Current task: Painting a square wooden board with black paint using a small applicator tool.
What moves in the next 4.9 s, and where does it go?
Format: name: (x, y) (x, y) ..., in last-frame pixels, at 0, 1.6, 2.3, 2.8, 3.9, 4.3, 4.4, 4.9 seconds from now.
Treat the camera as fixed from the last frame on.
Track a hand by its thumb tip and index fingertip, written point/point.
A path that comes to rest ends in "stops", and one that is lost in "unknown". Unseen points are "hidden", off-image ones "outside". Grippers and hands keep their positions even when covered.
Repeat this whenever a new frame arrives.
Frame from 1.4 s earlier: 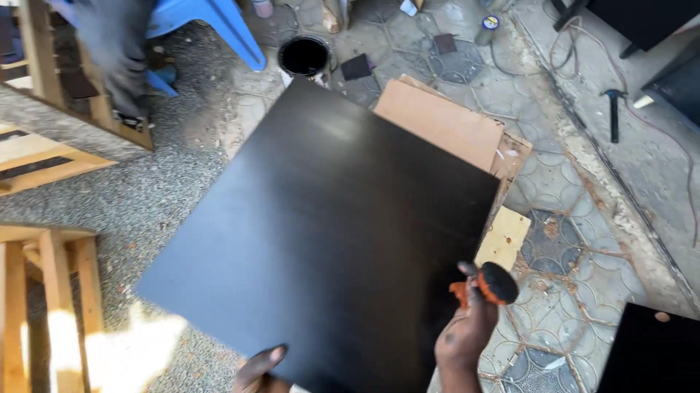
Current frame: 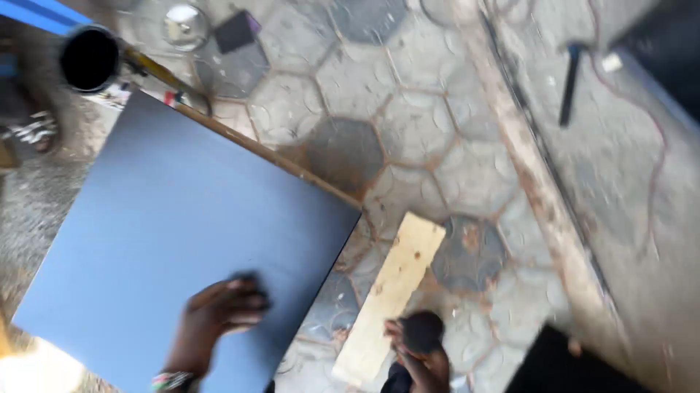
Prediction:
square black wooden board: (180, 257) (32, 184) outside (50, 155) (50, 201) outside outside outside
orange sponge paint applicator: (420, 333) hidden outside outside outside outside outside outside
left hand: (231, 297)/(246, 285) (145, 148)/(188, 110) (235, 159)/(242, 178) (181, 128)/(234, 142) outside outside outside outside

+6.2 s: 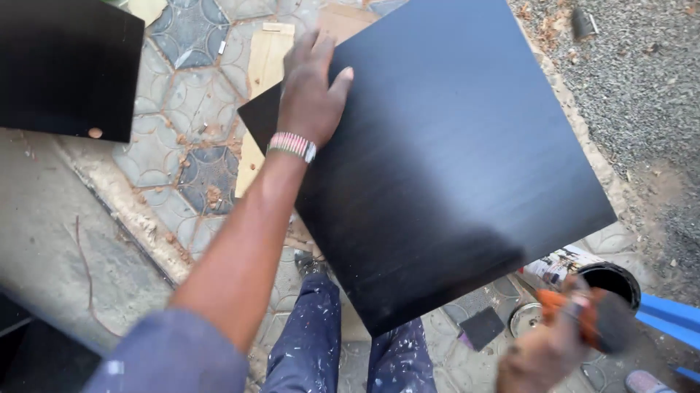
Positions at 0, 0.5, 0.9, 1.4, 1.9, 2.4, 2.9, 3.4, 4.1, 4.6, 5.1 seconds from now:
orange sponge paint applicator: (593, 319) (303, 336) (398, 296) (595, 211) (322, 329) (438, 238) (619, 106) outside (445, 57) (333, 217) (269, 128)
left hand: (342, 75)/(330, 43) (203, 251)/(198, 236) (257, 224)/(262, 212) (244, 167)/(259, 194) (244, 169)/(268, 197) (267, 176)/(294, 198) (266, 202)/(281, 220) (270, 223)/(281, 233) (275, 250)/(283, 262) (280, 249)/(300, 265) (267, 231)/(286, 245)
right hand: (563, 297)/(565, 283) (313, 350)/(292, 333) (589, 176)/(582, 158) (586, 221)/(559, 187) (324, 348)/(297, 324) (455, 244)/(427, 217) (613, 97)/(603, 72) outside (447, 54)/(437, 43) (334, 216)/(293, 216) (262, 127)/(225, 114)

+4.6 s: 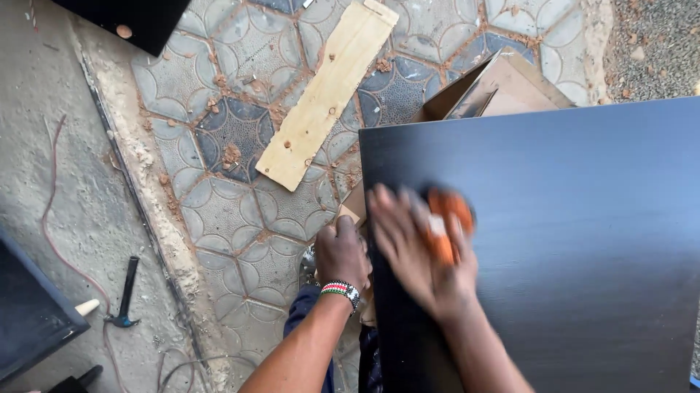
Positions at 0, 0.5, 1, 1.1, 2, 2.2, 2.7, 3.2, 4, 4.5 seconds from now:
orange sponge paint applicator: (446, 221) (421, 93) (419, 314) (454, 332) (583, 377) (574, 363) (547, 351) (577, 370) (541, 348) (569, 368)
left hand: (343, 223)/(360, 248) (336, 198)/(352, 221) (333, 132)/(339, 147) (344, 128)/(348, 143) (502, 389)/(508, 364) (520, 387)/(520, 362) (549, 387)/(545, 357) (554, 380)/(548, 352) (554, 373)/(550, 345) (562, 367)/(552, 335)
right hand: (447, 220)/(398, 200) (421, 88)/(374, 52) (411, 335)/(382, 294) (449, 348)/(424, 306) (595, 382)/(591, 377) (580, 373)/(585, 365) (553, 350)/(556, 356) (586, 367)/(585, 365) (546, 349)/(553, 354) (577, 370)/(578, 366)

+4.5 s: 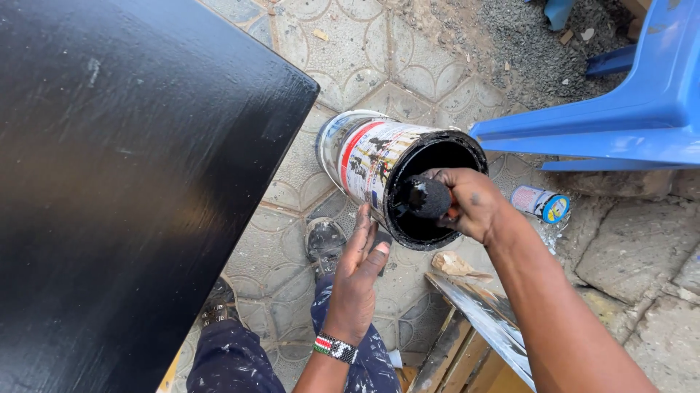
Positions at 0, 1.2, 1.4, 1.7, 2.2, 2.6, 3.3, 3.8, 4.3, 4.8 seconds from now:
orange sponge paint applicator: (427, 198) (512, 166) (510, 163) (510, 185) (378, 287) (185, 325) outside (225, 193) outside (200, 154)
left hand: (384, 249)/(368, 206) (386, 242)/(375, 205) (386, 243)/(375, 203) (369, 237)/(362, 205) (332, 377)/(350, 352) outside outside outside outside outside
right hand: (435, 189)/(430, 187) (532, 159)/(526, 147) (532, 159)/(524, 145) (530, 170)/(519, 163) (400, 262)/(360, 253) (198, 326)/(204, 314) outside (237, 202)/(231, 204) outside (208, 185)/(193, 169)

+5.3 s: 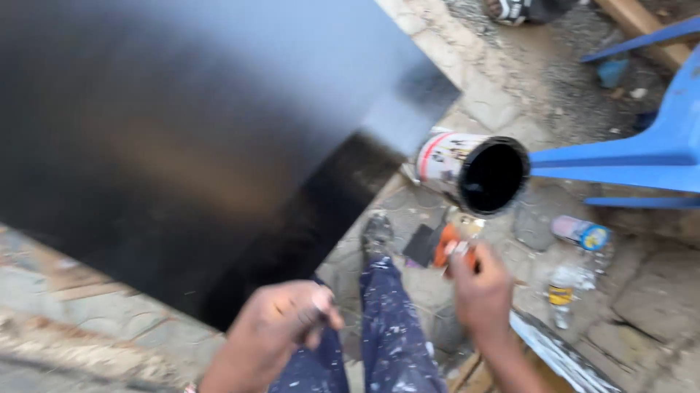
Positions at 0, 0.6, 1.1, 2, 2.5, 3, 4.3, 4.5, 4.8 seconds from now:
orange sponge paint applicator: (453, 249) (461, 208) (466, 187) (474, 197) (484, 212) (316, 187) (452, 74) (390, 105) (268, 267)
left hand: (325, 297)/(336, 325) (458, 273)/(453, 263) (459, 254)/(446, 241) (470, 233)/(450, 207) (428, 271)/(431, 261) (205, 310)/(225, 308) (111, 276)/(121, 270) (109, 280)/(119, 272) (63, 282)/(73, 275)
right hand: (449, 261)/(453, 242) (467, 182)/(471, 181) (469, 187)/(468, 183) (478, 188)/(475, 192) (489, 195)/(466, 189) (331, 180)/(339, 183) (441, 78)/(439, 75) (390, 113)/(390, 114) (279, 270)/(269, 270)

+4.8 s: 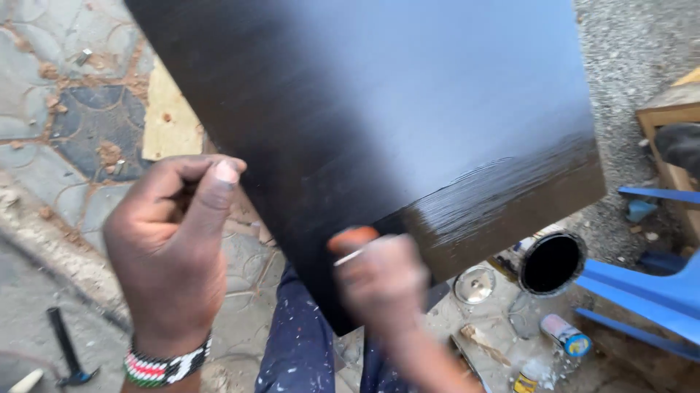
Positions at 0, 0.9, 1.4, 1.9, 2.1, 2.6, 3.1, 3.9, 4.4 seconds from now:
orange sponge paint applicator: (353, 245) (646, 102) (283, 300) (527, 256) (509, 240) (511, 254) (513, 268) (573, 271) (504, 153)
left hand: (225, 172)/(232, 168) (269, 179)/(277, 160) (323, 210)/(322, 186) (509, 332)/(506, 323) (501, 315)/(497, 304) (503, 310)/(496, 297) (516, 294)/(503, 265) (528, 304)/(528, 288) (351, 259)/(362, 265)
right hand: (360, 252)/(356, 248) (641, 101)/(643, 97) (291, 312)/(298, 283) (529, 261)/(536, 251) (516, 244)/(516, 240) (504, 250)/(507, 247) (525, 268)/(515, 255) (581, 271)/(567, 260) (507, 153)/(502, 142)

